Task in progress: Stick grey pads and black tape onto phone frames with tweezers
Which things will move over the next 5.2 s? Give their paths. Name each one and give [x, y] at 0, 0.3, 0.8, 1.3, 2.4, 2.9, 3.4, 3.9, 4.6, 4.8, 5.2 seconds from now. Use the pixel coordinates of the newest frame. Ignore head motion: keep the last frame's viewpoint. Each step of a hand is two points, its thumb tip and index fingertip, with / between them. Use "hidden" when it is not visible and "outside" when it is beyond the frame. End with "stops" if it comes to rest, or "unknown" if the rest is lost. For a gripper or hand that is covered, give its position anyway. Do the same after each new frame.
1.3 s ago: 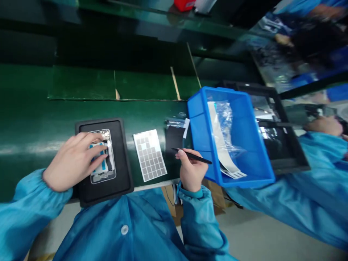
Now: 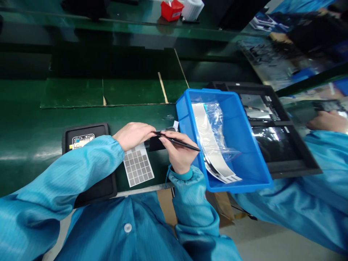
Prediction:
black tweezers: [178, 141] [175, 141] [175, 136] [99, 138] [97, 138] [105, 137] [114, 158] [128, 151] [177, 140] [175, 135] [176, 132]
black tray with phone frame: [88, 156] [88, 156] [88, 156] [88, 156] [88, 156] [88, 156] [91, 161] [14, 145] [21, 145] stops
left hand: [155, 134]/[154, 134] [154, 134]/[153, 134] [151, 130]/[148, 126] [67, 150]/[71, 144] [75, 153]/[77, 145] [76, 156]/[83, 145] [63, 153]/[64, 147] outside [148, 135]/[147, 123] [147, 132]/[149, 126] [151, 128]/[152, 127]
right hand: [161, 137]/[165, 135] [159, 136]/[163, 134] [160, 132]/[165, 131] [81, 142]/[88, 140] [83, 141]/[88, 140] [92, 137]/[98, 136] [104, 155]/[109, 153] [118, 150]/[123, 147] [163, 137]/[166, 136] [161, 132]/[164, 130] [164, 130]/[167, 127]

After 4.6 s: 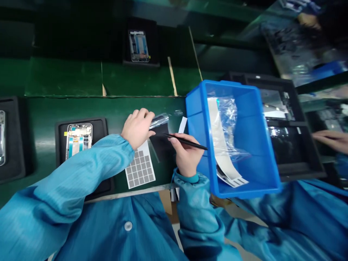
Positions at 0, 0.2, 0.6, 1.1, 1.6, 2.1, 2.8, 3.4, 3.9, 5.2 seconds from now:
black tweezers: [186, 141] [185, 135] [188, 133] [188, 132] [186, 133] [190, 130] [102, 131] [98, 132] [99, 132] [141, 151]
black tape sheet on clear backing: [162, 136] [160, 137] [162, 137] [161, 136] [161, 136] [161, 136] [154, 131] stops
left hand: [152, 133]/[152, 118] [151, 128]/[154, 122] [157, 125]/[158, 125] [158, 125]/[160, 125] [158, 125]/[160, 125] [156, 124]/[156, 124] [74, 155]/[68, 143] [78, 152]/[77, 141] [79, 153]/[77, 141] [122, 152]/[125, 147]
right hand: [170, 137]/[174, 135] [168, 131]/[172, 128] [174, 129]/[177, 126] [172, 128]/[176, 125] [169, 129]/[172, 126] [171, 124]/[176, 122] [83, 133]/[89, 133] [83, 133]/[88, 134] [84, 134]/[90, 134] [128, 151]/[131, 147]

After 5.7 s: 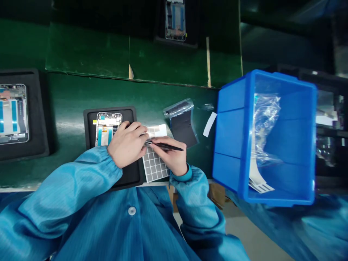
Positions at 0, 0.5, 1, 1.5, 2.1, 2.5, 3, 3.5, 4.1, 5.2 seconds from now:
black tweezers: [164, 145] [166, 145] [167, 145] [167, 145] [138, 132] [123, 126] [125, 124] [125, 125] [124, 125] [140, 144]
small grey pad: hidden hidden hidden [144, 145] [114, 136] [101, 129] [103, 128] [104, 129] [105, 128] hidden
left hand: [144, 145]/[147, 138] [145, 145]/[147, 138] [140, 155]/[145, 138] [144, 156]/[144, 138] [108, 165]/[109, 158] [102, 153]/[101, 145] [99, 144]/[98, 134] [100, 144]/[99, 134] [104, 145]/[105, 132] [102, 144]/[103, 132]
right hand: [150, 145]/[151, 142] [151, 144]/[153, 141] [152, 144]/[154, 141] [152, 144]/[154, 142] [118, 134]/[124, 131] [108, 128]/[111, 127] [109, 128]/[112, 127] [109, 128]/[112, 126] [108, 127]/[112, 126] [122, 143]/[127, 139]

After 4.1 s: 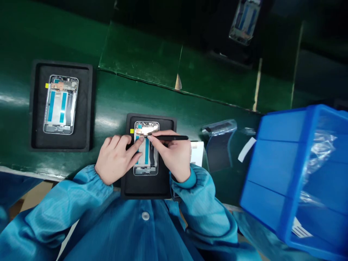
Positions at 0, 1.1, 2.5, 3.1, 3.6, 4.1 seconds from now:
black tweezers: [167, 137] [185, 161] [220, 186] [248, 191] [275, 182] [276, 167]
black tray with phone frame: [244, 22] [244, 22] [244, 22] [227, 13] [157, 86] hidden
black tray with phone frame: hidden hidden [247, 45] [209, 53] [139, 107] hidden
left hand: [139, 152]/[142, 139] [138, 150]/[140, 138] [206, 55]/[193, 56] [195, 37]/[182, 36] [147, 37]/[133, 60] unknown
right hand: [149, 136]/[152, 135] [164, 157]/[169, 153] [208, 183]/[201, 176] [233, 184]/[225, 179] [254, 171]/[254, 168] [253, 155]/[255, 154]

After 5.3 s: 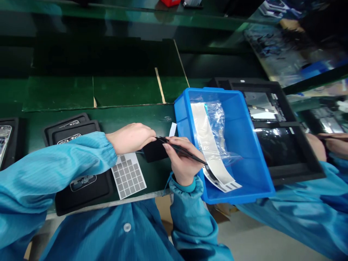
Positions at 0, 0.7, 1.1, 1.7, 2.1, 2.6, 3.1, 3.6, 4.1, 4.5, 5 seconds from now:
black tweezers: [182, 150] [183, 143] [94, 140] [82, 139] [83, 139] [85, 139] [104, 138] [143, 161] [138, 156] [139, 155] [146, 163]
black tape sheet on clear backing: [155, 149] [151, 147] [147, 145] stops
left hand: [156, 138]/[152, 142] [148, 133]/[147, 128] [50, 147]/[55, 140] [69, 160]/[67, 148] [69, 160]/[67, 148] [70, 160]/[67, 148] [69, 162]/[71, 148] [118, 156]/[120, 157] [119, 156]/[120, 154] [119, 156]/[120, 153] [117, 170]/[121, 154]
right hand: [165, 143]/[169, 142] [163, 138]/[168, 137] [81, 146]/[87, 144] [67, 144]/[73, 143] [69, 143]/[73, 143] [70, 144]/[75, 143] [90, 139]/[95, 137] [130, 161]/[131, 157] [127, 157]/[127, 154] [127, 156]/[128, 153] [128, 163]/[131, 160]

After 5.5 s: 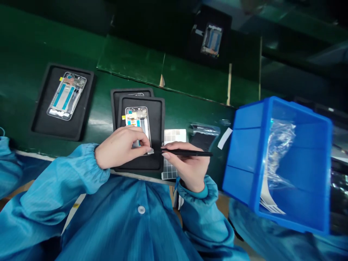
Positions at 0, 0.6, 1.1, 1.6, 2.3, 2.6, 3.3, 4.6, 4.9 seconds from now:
black tweezers: [184, 152] [161, 122] [157, 116] [157, 117] [157, 117] [156, 118] [174, 138] [205, 162] [198, 153]
white sheet of grey pads: [173, 153] [173, 153] [173, 153] [173, 153] [173, 153] [173, 153] [173, 153] [173, 153] [182, 156]
small grey pad: [150, 152] [134, 123] [133, 121] [134, 121] [135, 121] [135, 121] hidden hidden hidden
left hand: [150, 146]/[148, 150] [125, 128]/[126, 122] [127, 130]/[128, 122] [127, 130]/[128, 122] [129, 131]/[132, 122] [130, 131]/[134, 122] [128, 135]/[133, 127] [116, 117]/[117, 108] [167, 147]/[172, 137]
right hand: [162, 151]/[167, 147] [142, 122]/[146, 122] [140, 118]/[143, 118] [139, 118]/[143, 119] [140, 118]/[142, 120] [140, 119]/[143, 119] [156, 135]/[159, 133] [191, 158]/[193, 155] [183, 150]/[184, 147]

